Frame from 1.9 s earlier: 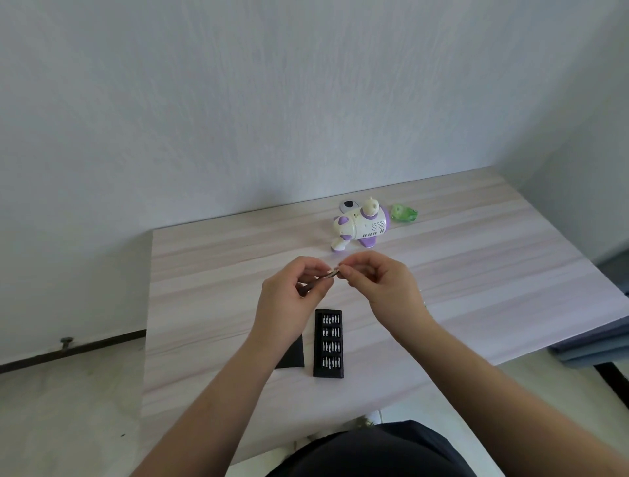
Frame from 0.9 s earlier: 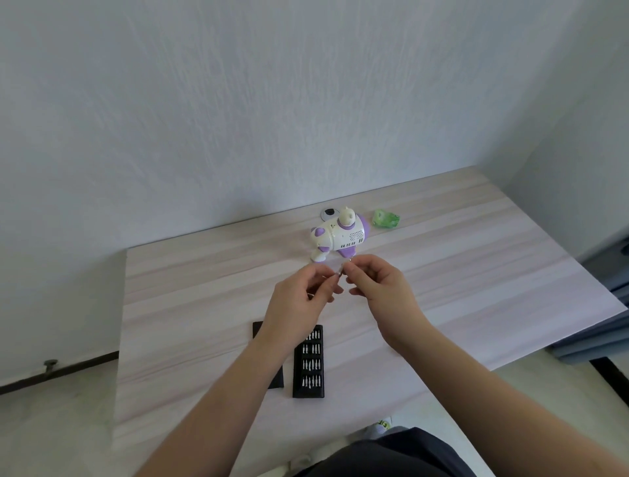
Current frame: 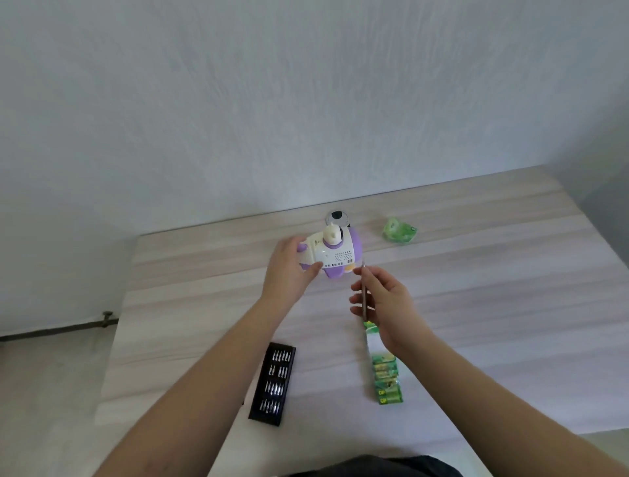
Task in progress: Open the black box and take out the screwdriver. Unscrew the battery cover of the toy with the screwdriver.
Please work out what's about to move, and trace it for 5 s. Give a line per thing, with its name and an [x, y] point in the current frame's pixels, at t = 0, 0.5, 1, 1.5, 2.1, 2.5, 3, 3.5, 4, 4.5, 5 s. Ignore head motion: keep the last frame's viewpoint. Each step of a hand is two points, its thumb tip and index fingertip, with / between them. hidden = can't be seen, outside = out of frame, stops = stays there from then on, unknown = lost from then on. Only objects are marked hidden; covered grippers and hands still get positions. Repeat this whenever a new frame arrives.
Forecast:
silver screwdriver: [365, 293] [366, 281] [360, 278] [348, 282] [351, 292] [347, 293] [350, 287] [343, 281] [342, 282] [340, 281] [329, 273]
white and purple toy bubble gun: [331, 252] [334, 253] [334, 269] [323, 290] [321, 293] [314, 297] stops
small white battery cover: hidden hidden hidden [331, 302] [329, 302] [329, 296] [331, 288] hidden hidden hidden hidden
left hand: [318, 267]/[305, 242] [324, 275]/[311, 243] [348, 291]/[310, 250] [341, 320]/[311, 270] [318, 301]/[326, 261] [318, 308]/[307, 271] [321, 304]/[313, 275] stops
right hand: [362, 270]/[351, 274] [358, 267]/[349, 271] [356, 269]/[347, 267] [345, 276]/[334, 277] [345, 287]/[336, 285] [338, 292]/[342, 286] [334, 287]/[337, 283] [331, 281]/[333, 281] [329, 283]/[332, 281] [329, 279]/[332, 279] [324, 270]/[318, 272]

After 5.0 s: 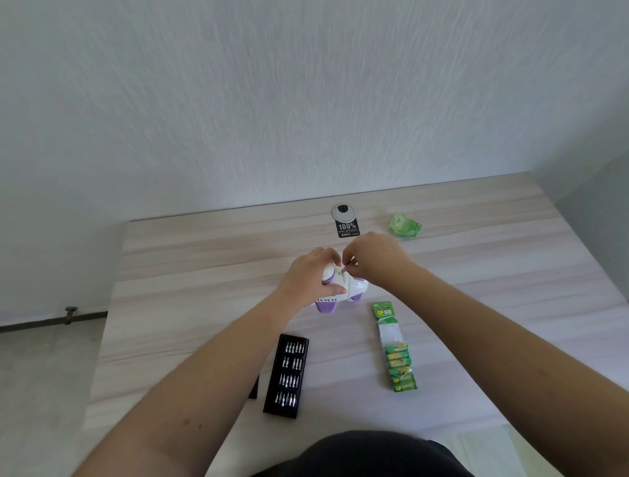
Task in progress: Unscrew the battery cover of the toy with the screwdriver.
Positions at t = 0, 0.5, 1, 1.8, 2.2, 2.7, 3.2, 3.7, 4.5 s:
left hand: [342, 290]/[337, 264] [342, 289]/[336, 262] [344, 289]/[340, 258] [345, 269]/[341, 268] [342, 271]/[340, 263] [343, 285]/[339, 258] stops
right hand: [351, 259]/[343, 262] [348, 250]/[347, 249] [342, 254]/[332, 244] [335, 241]/[365, 258] [327, 248]/[361, 262] [341, 255]/[364, 265] [335, 249]/[356, 261] [339, 258]/[351, 263] [353, 258]/[361, 272]

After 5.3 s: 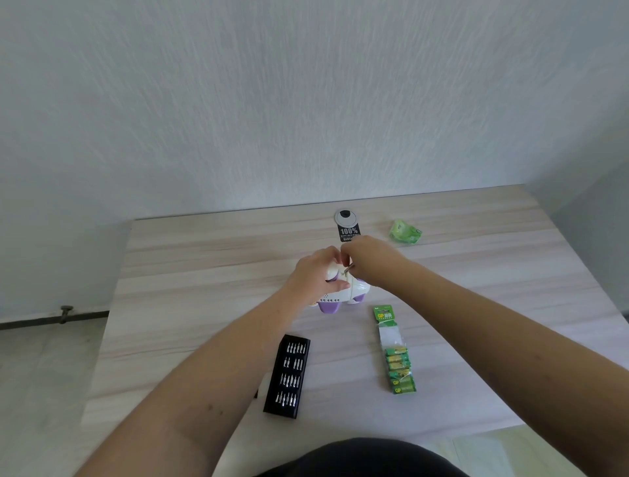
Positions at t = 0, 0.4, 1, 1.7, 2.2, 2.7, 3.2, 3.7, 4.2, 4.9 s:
silver screwdriver: [352, 266] [351, 265] [351, 265] [352, 265] [352, 266] [375, 270] [373, 349] [352, 363] [343, 368] [346, 368]
right hand: [356, 265]/[348, 262] [352, 258]/[359, 266] [358, 260]/[350, 257] [357, 259]/[353, 258] [360, 261]/[355, 257] [363, 270]/[367, 267] [366, 349]/[369, 350] [346, 359]/[346, 362] [342, 364]/[332, 351] [343, 362]/[347, 356]

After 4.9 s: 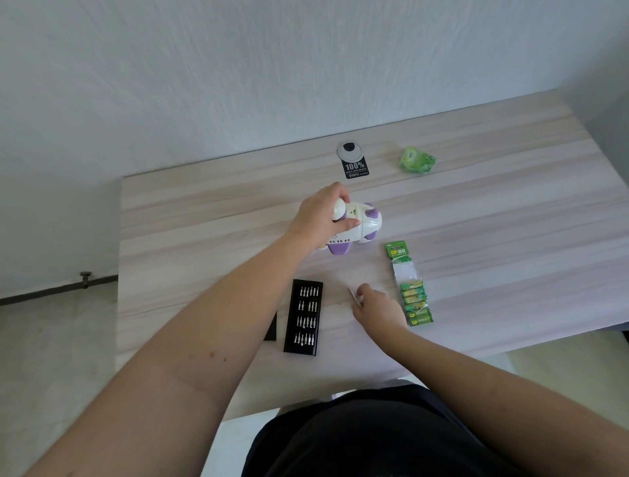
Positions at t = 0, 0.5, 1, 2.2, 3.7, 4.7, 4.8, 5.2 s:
silver screwdriver: [362, 307] [360, 306] [341, 309] [346, 309] stops
small white battery cover: [364, 212] [363, 213] [367, 213] [369, 209] hidden [435, 241] [435, 244] [444, 254]
left hand: [356, 224]/[344, 205] [356, 224]/[343, 205] [356, 223]/[343, 205] [361, 228]/[346, 204] [346, 240]/[339, 202] stops
right hand: [358, 301]/[362, 295] [355, 299]/[367, 300] [349, 307]/[349, 308] [356, 215]/[357, 201] [365, 212]/[359, 206] [422, 245]/[425, 236] [426, 248]/[428, 240] [436, 264]/[432, 246]

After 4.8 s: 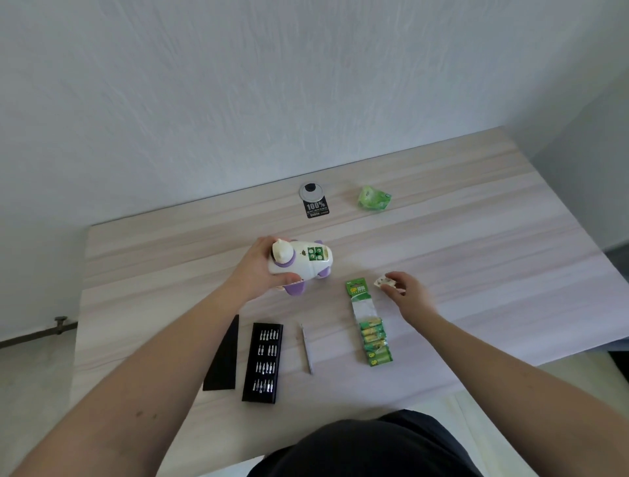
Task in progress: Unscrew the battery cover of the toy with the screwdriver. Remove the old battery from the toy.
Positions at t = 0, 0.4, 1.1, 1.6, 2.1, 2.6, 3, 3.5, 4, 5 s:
white and purple toy bubble gun: [299, 261] [299, 260] [298, 262] [289, 258] [261, 222] [289, 198] [287, 203] [297, 214] [314, 222] [294, 213]
small white battery cover: [385, 283] [392, 293] hidden hidden hidden hidden hidden hidden [394, 294] [394, 294]
left hand: [300, 281]/[291, 244] [302, 282]/[289, 246] [295, 295]/[292, 244] [283, 287]/[276, 230] [242, 229]/[220, 166] [182, 200]/[181, 212] [259, 236]/[248, 230] [260, 230]/[246, 234] [281, 226]/[259, 225] [253, 222]/[255, 238]
right hand: [382, 285]/[385, 276] [393, 300]/[389, 281] [359, 254]/[350, 238] [319, 238]/[304, 235] [283, 202]/[272, 215] [316, 187]/[294, 201] [307, 203]/[285, 200] [300, 214]/[279, 208] [310, 234]/[294, 227] [327, 233]/[315, 241]

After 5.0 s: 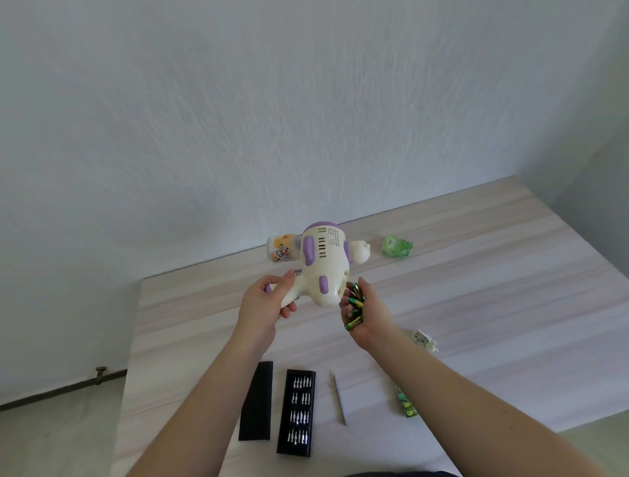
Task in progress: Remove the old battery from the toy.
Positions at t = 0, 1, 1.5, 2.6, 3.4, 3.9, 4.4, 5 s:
white and purple toy bubble gun: [325, 263] [332, 279] [308, 287] [312, 291] stops
bunch of green and gold batteries: [355, 305] [359, 313] [360, 317] [355, 337] [347, 336] [351, 336] [357, 343] [348, 339]
left hand: [291, 271]/[292, 286] [318, 313]/[313, 305] [317, 324]/[310, 315] [298, 331]/[297, 335] [344, 347]/[352, 351] [359, 345]/[363, 342] [359, 346]/[357, 353] [346, 342]/[337, 336]
right hand: [356, 279]/[345, 287] [348, 293]/[347, 298] [357, 292]/[345, 298] [354, 321]/[348, 321] [353, 321]/[343, 320] [357, 322]/[347, 323] [368, 327]/[357, 326] [357, 337]/[356, 319]

